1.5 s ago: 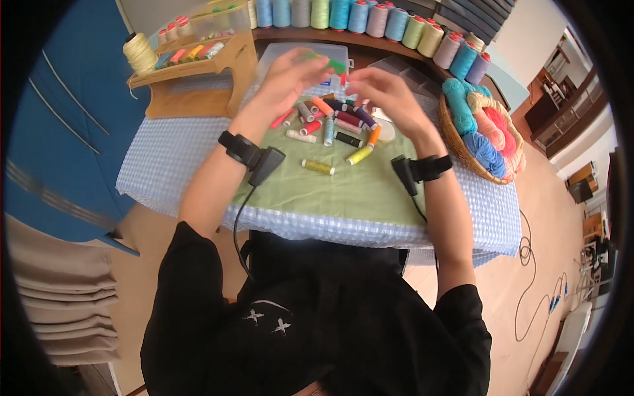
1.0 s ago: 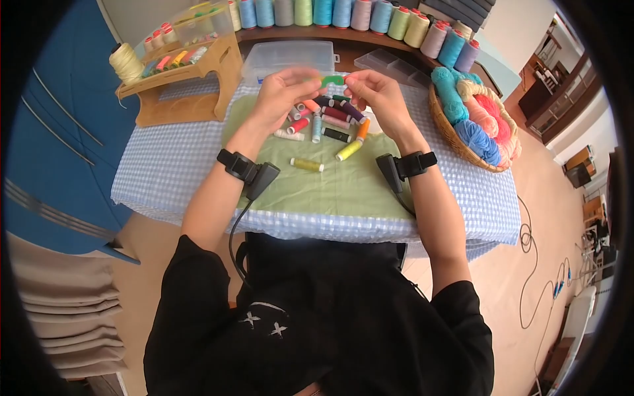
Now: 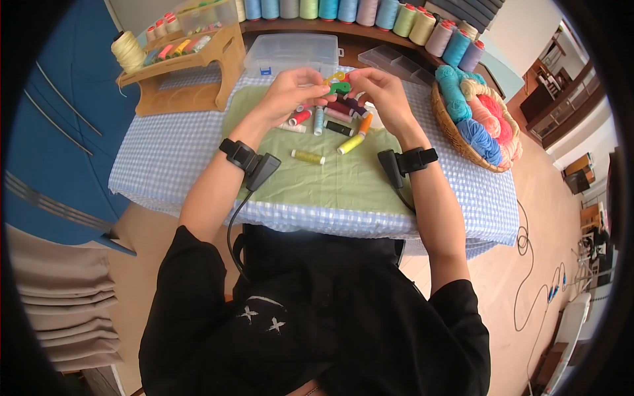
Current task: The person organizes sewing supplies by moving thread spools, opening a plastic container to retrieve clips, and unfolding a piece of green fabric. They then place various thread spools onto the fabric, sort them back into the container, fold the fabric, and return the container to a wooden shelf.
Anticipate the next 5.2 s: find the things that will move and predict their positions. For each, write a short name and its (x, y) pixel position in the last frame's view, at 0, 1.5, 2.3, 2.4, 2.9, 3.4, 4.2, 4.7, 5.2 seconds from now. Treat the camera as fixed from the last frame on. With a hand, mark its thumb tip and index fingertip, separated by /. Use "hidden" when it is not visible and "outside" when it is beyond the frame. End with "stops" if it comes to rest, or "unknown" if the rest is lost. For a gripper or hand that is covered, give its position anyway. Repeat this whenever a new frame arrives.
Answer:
yellow plastic clip lever: (335, 76) (328, 75) (313, 71) (312, 70) (317, 67) (318, 66) (315, 71) (311, 75) (306, 74)
small red plastic piece: (349, 76) (342, 84) (347, 79) (349, 77) (360, 66) (361, 62) (355, 63) stops
left hand: (325, 88)/(326, 82) (326, 82)/(330, 82) (312, 68)/(316, 71) (313, 68)/(317, 71) (320, 71)/(323, 68) (323, 72)/(323, 68) (329, 77)/(328, 71) (325, 80)/(328, 77) (324, 75)/(326, 75)
right hand: (353, 78)/(347, 79) (347, 83)/(347, 83) (351, 80)/(350, 79) (354, 78)/(351, 77) (364, 68)/(360, 64) (362, 65)/(362, 60) (357, 66)/(357, 63) (353, 70)/(354, 64) (352, 70)/(353, 64)

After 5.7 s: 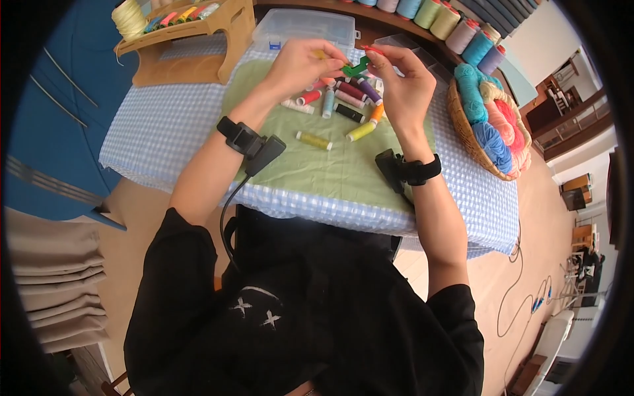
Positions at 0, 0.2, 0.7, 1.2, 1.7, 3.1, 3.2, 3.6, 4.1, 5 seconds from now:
green plastic clip body: (356, 68) (355, 70) (382, 17) outside (391, 7) (392, 4) (389, 3) (359, 26) (378, 11) (378, 12)
yellow plastic clip lever: (322, 55) (322, 57) outside outside outside outside outside outside stops
small red plastic piece: (371, 49) (372, 49) (406, 9) (407, 8) (409, 6) hidden hidden hidden hidden hidden
left hand: (342, 63)/(343, 61) (341, 67)/(343, 63) outside outside outside outside outside outside outside outside
right hand: (373, 55)/(372, 49) (374, 53)/(373, 49) (409, 12)/(408, 13) (388, 10)/(383, 13) (392, 3)/(387, 0) outside outside (378, 30)/(372, 18) (386, 7)/(391, 3) (382, 9)/(387, 4)

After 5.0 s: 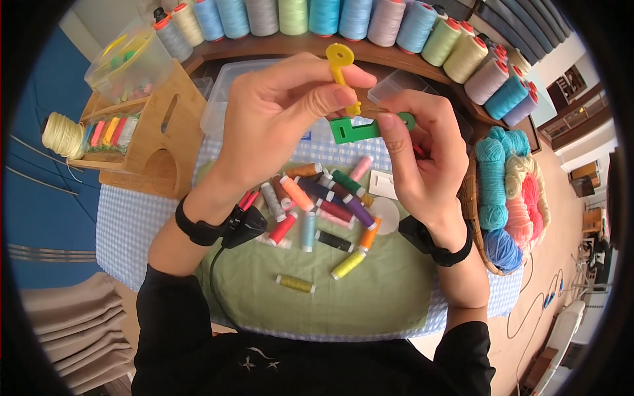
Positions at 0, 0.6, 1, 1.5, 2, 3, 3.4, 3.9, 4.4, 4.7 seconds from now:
green plastic clip body: (369, 130) (368, 133) (364, 134) (366, 137) (363, 141) (362, 145) (362, 146) (356, 155) (364, 145) (375, 137)
yellow plastic clip lever: (343, 79) (343, 79) (346, 82) (345, 83) (345, 85) (345, 86) (345, 87) (351, 88) (341, 93) (334, 79)
small red plastic piece: hidden (418, 152) (414, 151) hidden hidden hidden hidden (410, 160) (416, 159) (432, 169)
right hand: (377, 118)/(387, 106) (377, 120)/(386, 107) (372, 123)/(381, 110) (375, 122)/(386, 109) (372, 125)/(381, 111) (375, 128)/(384, 110) (367, 130)/(378, 114) (363, 136)/(372, 119) (369, 132)/(383, 113) (377, 135)/(398, 121)

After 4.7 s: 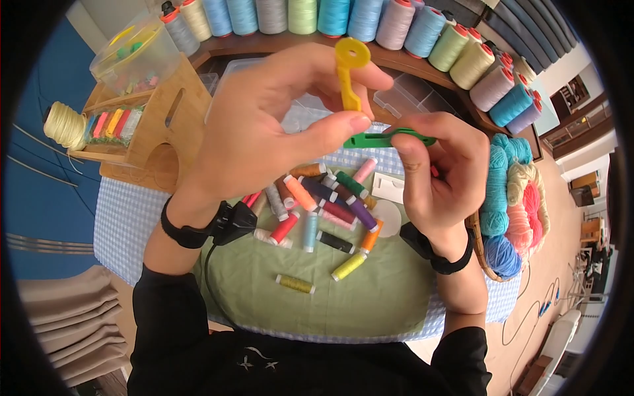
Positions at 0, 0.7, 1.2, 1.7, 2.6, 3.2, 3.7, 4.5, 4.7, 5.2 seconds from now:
green plastic clip body: (384, 140) (393, 130) (384, 134) (385, 129) (375, 133) (373, 129) (366, 124) (379, 126) (380, 127) (387, 136)
yellow plastic clip lever: (347, 79) (358, 122) (357, 124) (356, 124) (348, 108) (334, 105) (348, 101) (357, 90) (358, 90) (370, 102)
small red plastic piece: (440, 173) (449, 181) (446, 177) (443, 173) (437, 174) hidden hidden (429, 161) (429, 163) (427, 167)
left hand: (349, 125)/(370, 77) (334, 121)/(359, 103) (334, 123)/(362, 105) (330, 125)/(355, 108) (335, 129)/(350, 101) (342, 122)/(358, 100) (336, 120)/(358, 96) (342, 110)/(363, 88) (345, 108)/(365, 85) (349, 110)/(365, 97)
right hand: (386, 138)/(409, 124) (384, 144)/(413, 141) (374, 146)/(402, 136) (377, 144)/(405, 130) (376, 143)/(398, 136) (372, 140)/(382, 113) (371, 137)/(379, 122) (380, 131)/(381, 116) (383, 132)/(382, 116) (377, 140)/(378, 123)

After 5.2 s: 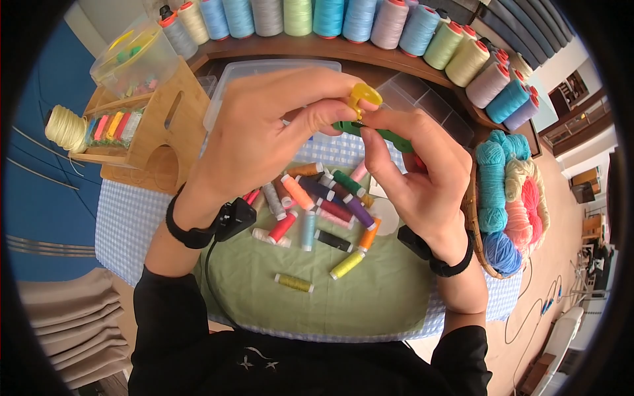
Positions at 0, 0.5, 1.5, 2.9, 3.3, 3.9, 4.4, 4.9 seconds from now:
green plastic clip body: (378, 133) (378, 133) (396, 130) (361, 125) (354, 119) (382, 130) (368, 106) (389, 131)
yellow plastic clip lever: (361, 99) (368, 101) (401, 101) (376, 91) (351, 91) (347, 104) (334, 100) (336, 101)
left hand: (340, 107)/(356, 95) (344, 109)/(353, 94) (343, 124)/(354, 104) (348, 109)/(356, 97) (341, 110)/(347, 99) (336, 109)/(347, 101) (349, 108)/(353, 96) (350, 103)/(345, 80)
right hand: (369, 137)/(369, 120) (366, 134)/(366, 121) (376, 126)/(390, 117) (373, 129)/(372, 113) (370, 134)/(366, 112) (368, 133)/(379, 121) (375, 131)/(381, 119) (379, 131)/(388, 116)

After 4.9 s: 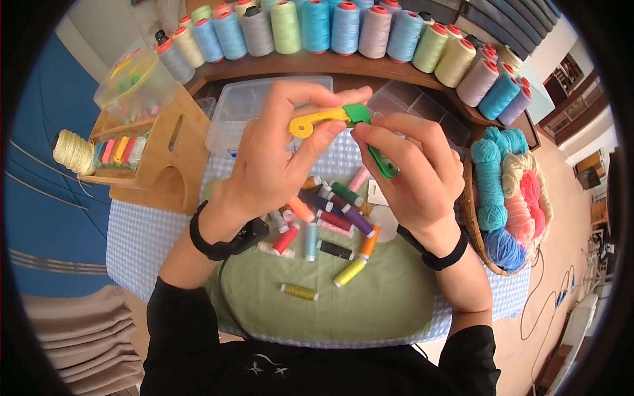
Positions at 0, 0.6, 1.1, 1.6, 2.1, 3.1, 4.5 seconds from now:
green plastic clip body: (371, 142) (365, 130) (356, 136) (349, 142) (358, 138) (365, 146) (359, 124)
yellow plastic clip lever: (319, 119) (328, 93) (339, 100) (344, 103) (363, 111) (367, 128) (373, 132)
small red plastic piece: hidden (407, 147) (400, 149) (396, 148) (409, 145) (436, 138) hidden
left hand: (333, 119)/(325, 98) (330, 107)/(336, 101) (332, 116)/(329, 120) (338, 124)/(351, 116) (330, 139)/(340, 113) stops
right hand: (363, 142)/(367, 128) (354, 135)/(352, 120) (346, 140)/(345, 125) (341, 144)/(344, 127) (366, 122)/(371, 99) (383, 132)/(387, 124) (401, 139)/(405, 138)

